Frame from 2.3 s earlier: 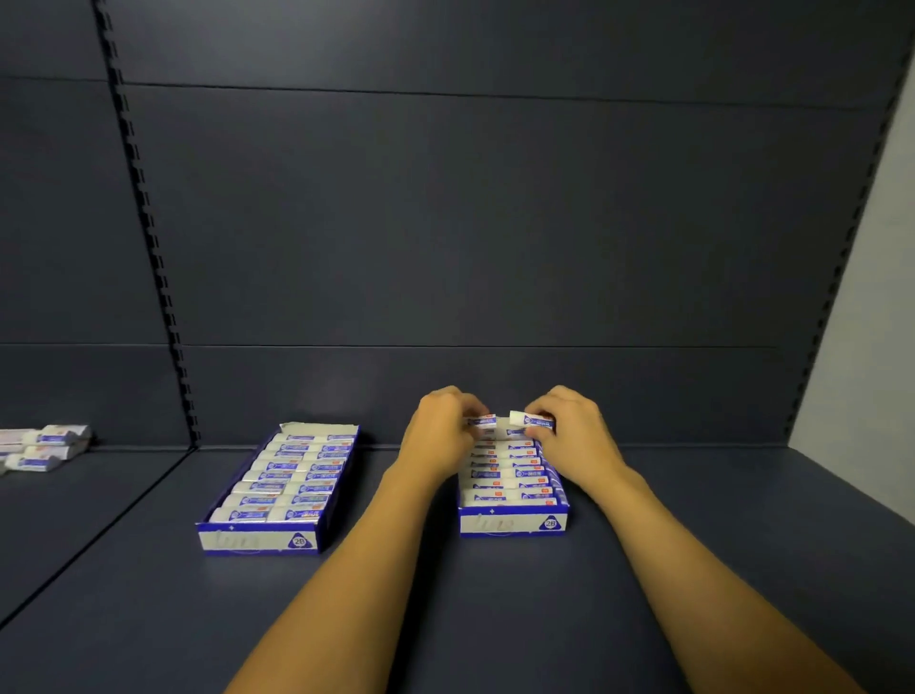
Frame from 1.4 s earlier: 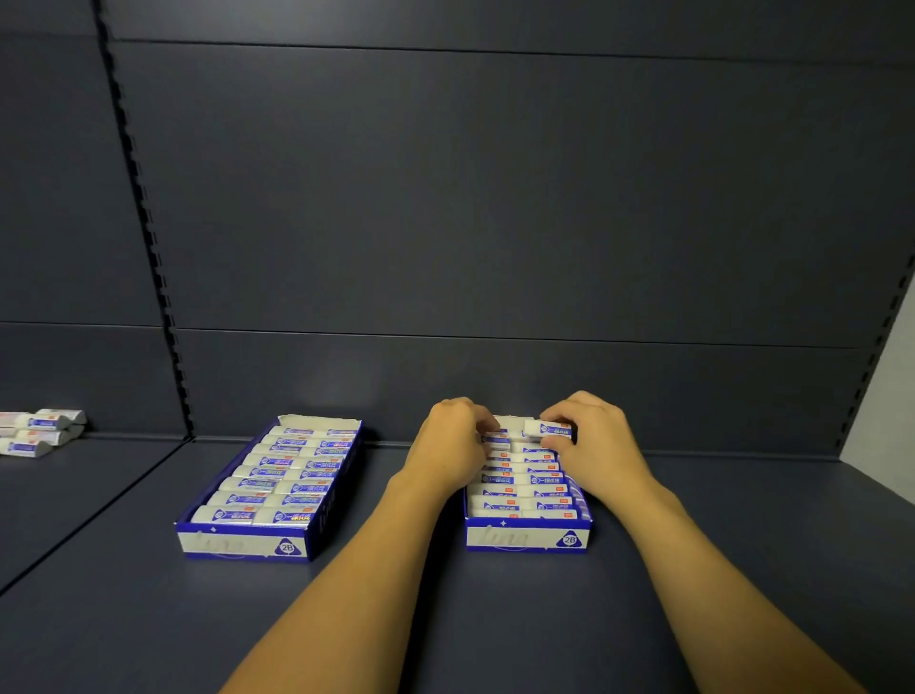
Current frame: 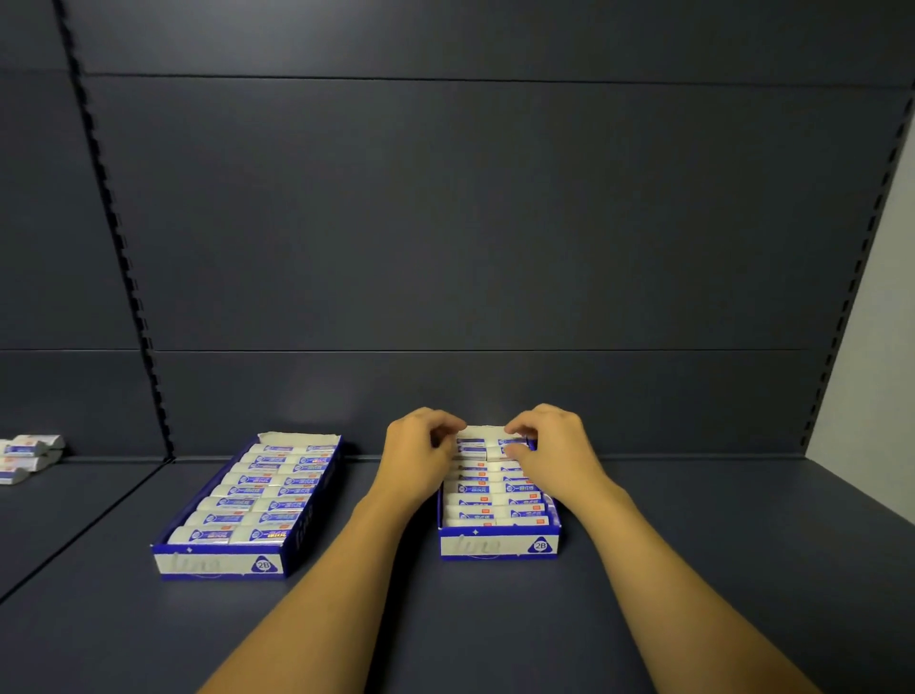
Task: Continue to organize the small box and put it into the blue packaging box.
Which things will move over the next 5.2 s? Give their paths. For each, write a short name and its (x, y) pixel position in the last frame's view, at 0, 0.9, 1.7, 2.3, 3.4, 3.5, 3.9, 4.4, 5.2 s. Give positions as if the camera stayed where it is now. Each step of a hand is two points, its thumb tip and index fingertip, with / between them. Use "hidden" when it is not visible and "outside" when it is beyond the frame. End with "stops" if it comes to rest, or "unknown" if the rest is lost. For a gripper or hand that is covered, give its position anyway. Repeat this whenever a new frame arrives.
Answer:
small white and blue gum pack: (10, 475) (10, 475) (10, 475) (10, 475) (10, 475) (10, 475) (2, 476) (2, 481) (20, 510)
left hand: (444, 432)/(460, 422) (220, 465)/(243, 448) outside outside outside outside outside outside outside
right hand: (506, 443)/(507, 425) (420, 441)/(415, 421) outside outside (2, 447)/(1, 447) outside outside outside outside

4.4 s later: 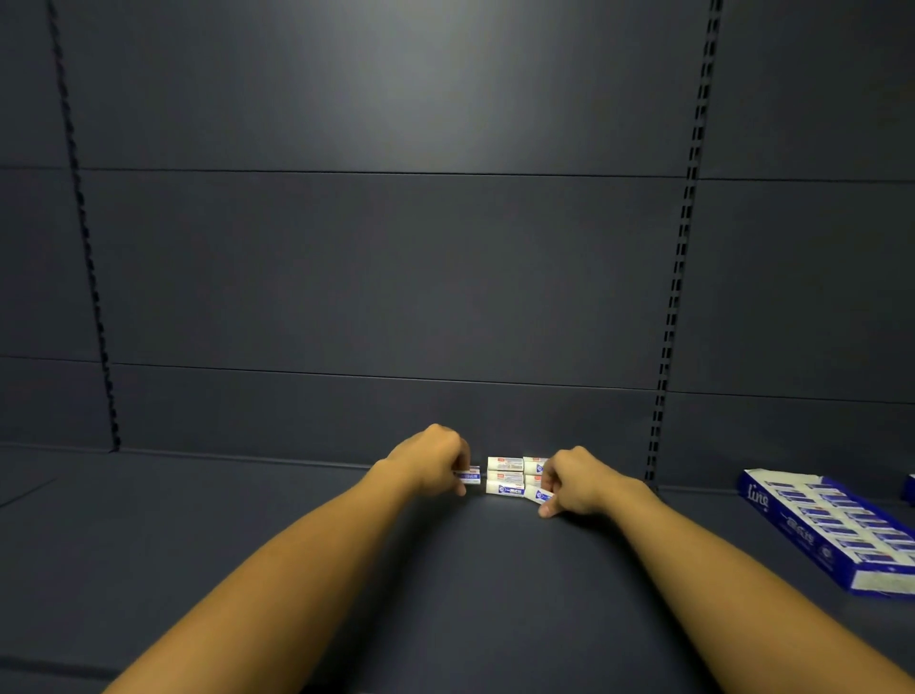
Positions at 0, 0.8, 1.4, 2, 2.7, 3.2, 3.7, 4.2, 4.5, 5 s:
small white and blue gum pack: (467, 474) (579, 493) (822, 590) outside outside outside outside outside outside outside
small white and blue gum pack: (539, 495) (680, 522) outside outside outside outside outside outside outside outside
left hand: (459, 490)/(460, 469) (573, 501)/(573, 488) (814, 591)/(812, 582) outside outside outside outside outside outside outside
right hand: (541, 515)/(550, 494) (700, 542)/(702, 527) outside outside outside outside outside outside outside outside

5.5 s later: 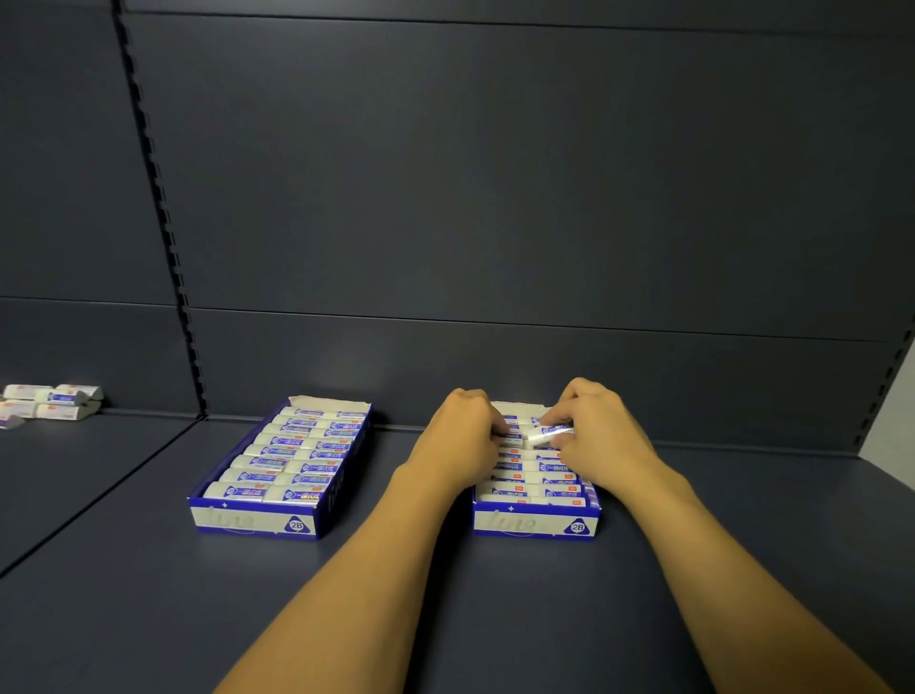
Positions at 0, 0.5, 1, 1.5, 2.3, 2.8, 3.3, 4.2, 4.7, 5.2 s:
small white and blue gum pack: (9, 422) (9, 422) (9, 422) (9, 422) (9, 422) (9, 422) (9, 422) (22, 421) (40, 421) (1, 400)
left hand: (497, 429)/(507, 418) (497, 427)/(507, 417) (497, 426)/(507, 417) (458, 401)/(470, 387) outside outside outside outside outside outside
right hand: (549, 439)/(541, 410) (540, 439)/(538, 420) (536, 443)/(537, 422) (528, 423)/(523, 399) (256, 498)/(253, 485) outside outside (64, 396)/(66, 388) (53, 404)/(65, 382) (53, 400)/(53, 391)

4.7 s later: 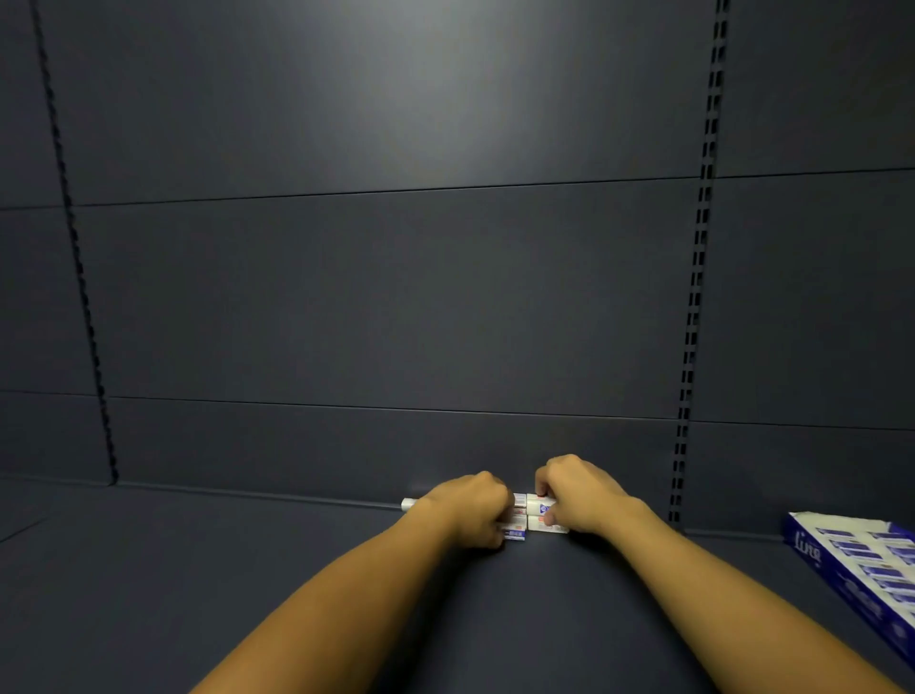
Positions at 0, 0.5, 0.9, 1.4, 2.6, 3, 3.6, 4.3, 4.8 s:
small white and blue gum pack: (512, 532) (489, 513) (499, 522) (636, 547) outside outside outside outside outside
small white and blue gum pack: (542, 505) (540, 509) (556, 489) (775, 567) hidden hidden outside outside outside
left hand: (494, 530)/(493, 517) (475, 521)/(475, 504) (474, 531)/(475, 513) (622, 561)/(618, 544) outside outside outside outside outside
right hand: (546, 518)/(542, 494) (549, 514)/(543, 503) (566, 490)/(560, 487) (797, 584)/(783, 567) unknown

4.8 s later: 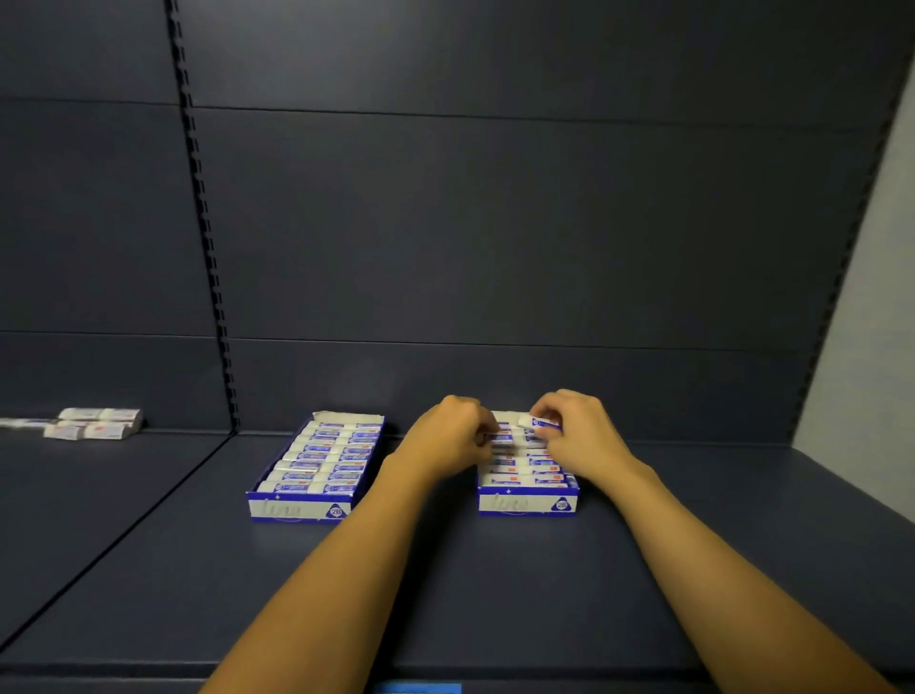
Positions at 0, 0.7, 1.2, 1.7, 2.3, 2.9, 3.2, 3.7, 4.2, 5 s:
small white and blue gum pack: (539, 424) (544, 432) (537, 437) (536, 441) (530, 452) hidden hidden hidden hidden hidden
left hand: (491, 444)/(496, 424) (494, 446)/(502, 430) (496, 443)/(503, 432) (492, 442)/(502, 432) (492, 435)/(498, 416) (404, 436)/(416, 424) (224, 466)/(232, 462) outside outside (19, 428)/(36, 417)
right hand: (537, 434)/(531, 421) (539, 441)/(539, 423) (533, 443)/(531, 424) (533, 448)/(529, 427) (529, 456)/(523, 432) (506, 422)/(502, 401) (401, 443)/(398, 428) (144, 517)/(158, 506) (115, 480)/(128, 468) (155, 412)/(164, 406)

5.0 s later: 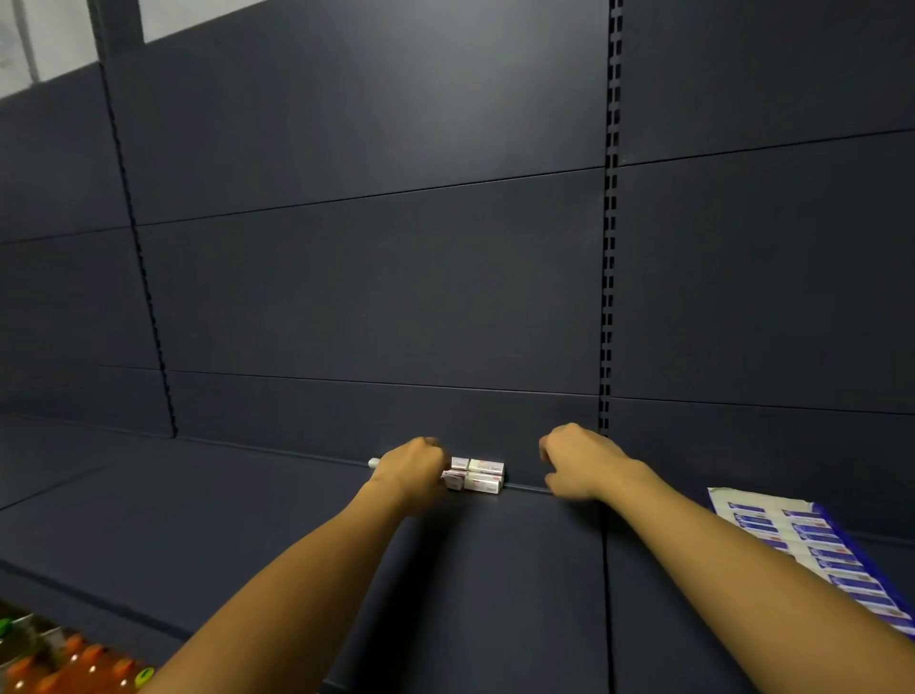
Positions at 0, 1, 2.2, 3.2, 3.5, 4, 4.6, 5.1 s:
small white and blue gum pack: (452, 481) (445, 490) (401, 483) (538, 484) (608, 501) (840, 616) outside outside
small white and blue gum pack: (482, 484) (482, 484) (468, 487) (631, 508) (740, 548) outside outside outside
left hand: (439, 478)/(441, 466) (432, 485)/(437, 479) (386, 480)/(392, 473) (523, 503)/(530, 480) (596, 522)/(598, 503) (835, 642)/(818, 600) outside outside
right hand: (562, 474)/(558, 466) (509, 485)/(506, 480) (468, 487)/(474, 481) (636, 519)/(622, 508) (747, 569)/(732, 541) outside outside outside

